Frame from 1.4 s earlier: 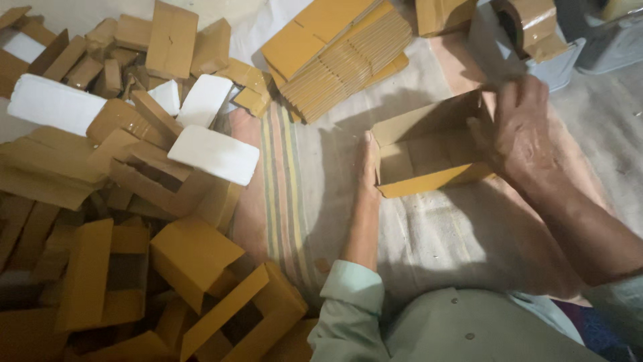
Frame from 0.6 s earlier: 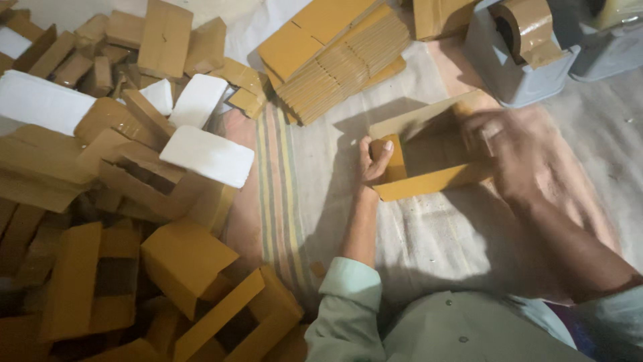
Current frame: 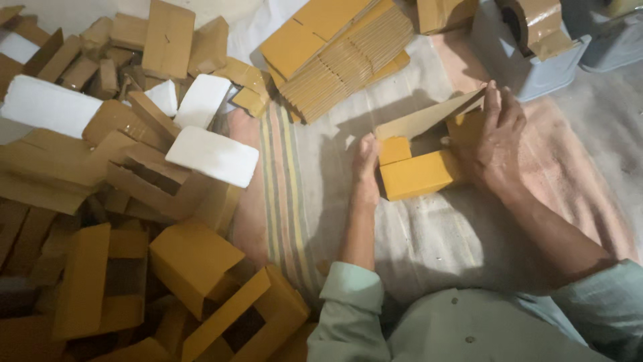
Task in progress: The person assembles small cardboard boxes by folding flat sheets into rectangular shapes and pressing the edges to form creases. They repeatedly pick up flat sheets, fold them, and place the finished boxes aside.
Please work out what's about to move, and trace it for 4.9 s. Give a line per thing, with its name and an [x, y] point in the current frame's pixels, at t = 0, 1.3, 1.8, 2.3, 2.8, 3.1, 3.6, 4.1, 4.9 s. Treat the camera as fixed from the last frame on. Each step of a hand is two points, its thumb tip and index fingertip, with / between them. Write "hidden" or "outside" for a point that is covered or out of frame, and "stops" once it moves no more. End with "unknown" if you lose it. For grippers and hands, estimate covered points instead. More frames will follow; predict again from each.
small yellow cardboard box: [430, 151] [442, 154] [432, 158] [439, 156] [436, 157] [436, 157] [440, 160] [448, 165] [441, 167]
left hand: [380, 145]/[376, 131] [400, 140]/[384, 140] [388, 135]/[371, 138] [409, 139]/[395, 138] [407, 140]/[396, 136] [407, 140]/[394, 138] [413, 141]/[392, 140] [423, 146]/[404, 149] [414, 144]/[397, 131]
right hand: [447, 142]/[495, 85] [407, 147]/[418, 112] [445, 120]/[461, 104] [434, 141]/[456, 117] [450, 133]/[455, 114] [435, 138]/[458, 121] [426, 151]/[461, 125] [446, 142]/[460, 130] [417, 145]/[440, 131]

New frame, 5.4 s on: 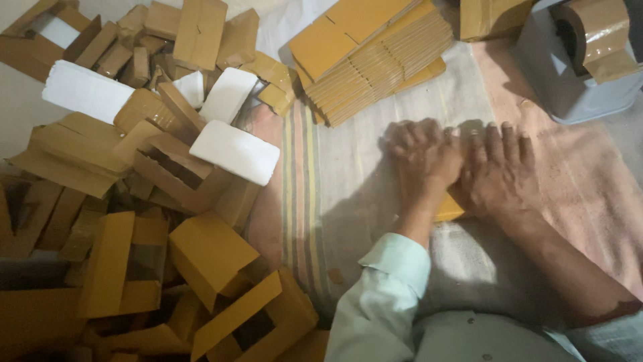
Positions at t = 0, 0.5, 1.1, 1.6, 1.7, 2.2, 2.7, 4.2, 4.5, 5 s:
small yellow cardboard box: [464, 183] [465, 178] [465, 178] [466, 175] [464, 178] [465, 178] [464, 174] [473, 168] [459, 171] [464, 169]
left hand: [451, 128]/[429, 117] [457, 209]/[441, 161] [462, 223]/[433, 157] [454, 223]/[434, 149] [449, 224]/[431, 152] [450, 223]/[436, 156] [441, 201]/[431, 165] [452, 143]/[433, 138] [419, 147]/[401, 142] [441, 152]/[414, 139]
right hand: [461, 169]/[479, 129] [455, 204]/[455, 154] [450, 219]/[454, 158] [462, 215]/[455, 156] [467, 220]/[458, 146] [471, 215]/[462, 150] [473, 211]/[463, 163] [458, 152]/[473, 120] [484, 142]/[504, 108] unknown

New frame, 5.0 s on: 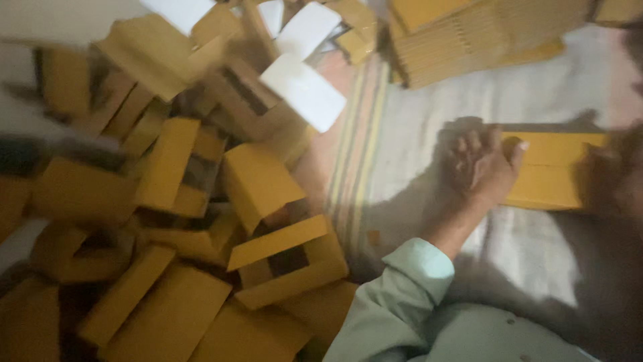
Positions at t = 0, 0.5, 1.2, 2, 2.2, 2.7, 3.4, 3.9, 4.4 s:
small yellow cardboard box: [548, 169] [551, 174] [623, 135] hidden hidden hidden hidden hidden hidden
small yellow cardboard box: [437, 8] [437, 8] [437, 8] [437, 8] outside [469, 11] [461, 11] [590, 55] [577, 163]
left hand: [528, 143]/[499, 123] [538, 166]/[495, 132] [486, 148]/[487, 147] [490, 97]/[484, 95] [492, 101]/[488, 102] [480, 93]/[477, 96] [484, 97]/[483, 96] [412, 106]/[437, 92] [422, 138]/[448, 139]

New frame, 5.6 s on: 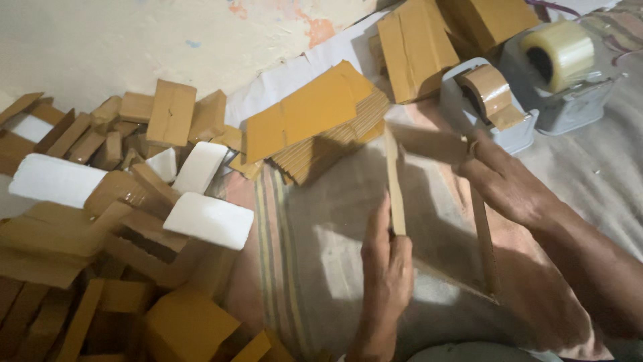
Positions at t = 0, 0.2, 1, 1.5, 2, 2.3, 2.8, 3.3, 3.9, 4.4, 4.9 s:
small yellow cardboard box: [440, 211] [446, 214] [458, 239] [439, 206] [439, 210] [437, 209] [435, 211] [434, 214] [427, 221] [439, 219] [440, 222]
left hand: [398, 230]/[387, 194] [411, 220]/[383, 188] [415, 202]/[411, 181] [376, 218]/[345, 188] [402, 244]/[371, 197] [419, 246]/[409, 221] [408, 217]/[367, 193] [408, 216]/[361, 188] [401, 196]/[390, 187] [403, 196]/[393, 196] [401, 198]/[392, 199]
right hand: [464, 170]/[460, 144] [470, 167]/[474, 142] [456, 187]/[447, 165] [456, 138]/[431, 129] [472, 189]/[471, 166] [461, 193]/[467, 160] [483, 174]/[469, 164] [463, 190]/[481, 161] [424, 206]/[428, 171] [446, 192]/[450, 159] [444, 201]/[448, 166]

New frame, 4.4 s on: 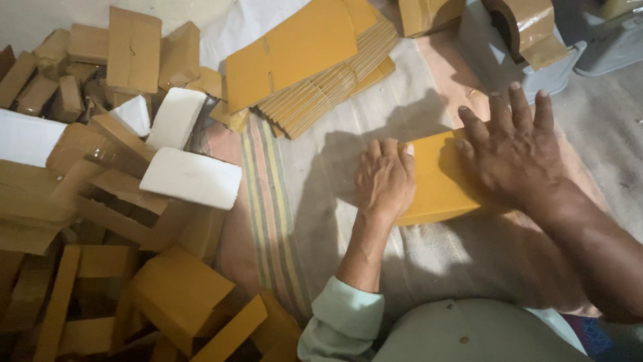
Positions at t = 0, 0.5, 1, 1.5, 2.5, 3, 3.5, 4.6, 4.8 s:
small yellow cardboard box: [447, 175] [449, 179] [448, 174] [446, 176] [439, 176] [432, 176] [437, 175] [436, 181] [450, 177]
left hand: [408, 149]/[396, 149] [406, 151]/[395, 152] [397, 156]/[385, 153] [390, 156]/[381, 154] [400, 172]/[377, 141] [473, 190]/[463, 159] [433, 205]/[404, 166] [401, 180]/[377, 156] [429, 162]/[410, 136]
right hand: [459, 144]/[466, 104] [456, 155]/[463, 113] [405, 165]/[409, 128] [409, 164]/[413, 124] [472, 140]/[481, 119] [466, 147]/[476, 119] [474, 140]/[481, 118] [475, 145]/[483, 124] [456, 155]/[468, 125]

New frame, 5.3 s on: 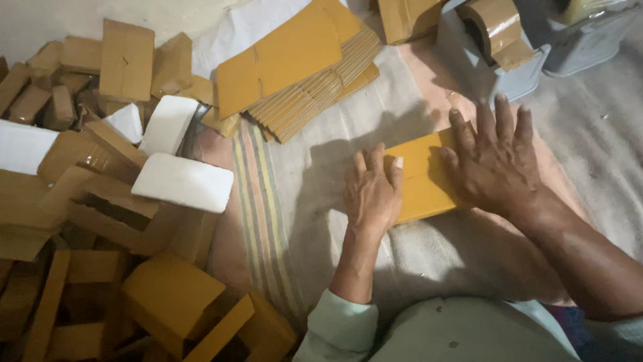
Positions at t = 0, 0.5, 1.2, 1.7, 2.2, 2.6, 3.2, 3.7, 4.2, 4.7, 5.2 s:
small yellow cardboard box: [430, 177] [427, 175] [436, 172] [428, 175] [425, 172] [426, 178] [410, 140] [397, 143] [399, 143] [393, 142] [393, 148]
left hand: [397, 162]/[378, 145] [400, 161]/[375, 146] [391, 160]/[375, 142] [388, 161]/[376, 139] [377, 170]/[366, 175] [386, 187]/[384, 165] [356, 172]/[385, 146] [372, 178]/[378, 152] [377, 183]/[372, 165] [370, 164]/[345, 159] [366, 160]/[349, 139]
right hand: [438, 154]/[452, 113] [437, 161]/[443, 116] [471, 195]/[499, 169] [423, 169]/[430, 124] [474, 148]/[477, 127] [482, 159]/[470, 136] [476, 147]/[467, 128] [450, 166]/[440, 135] [432, 158]/[425, 141] [429, 140]/[441, 118] [435, 140]/[447, 99]

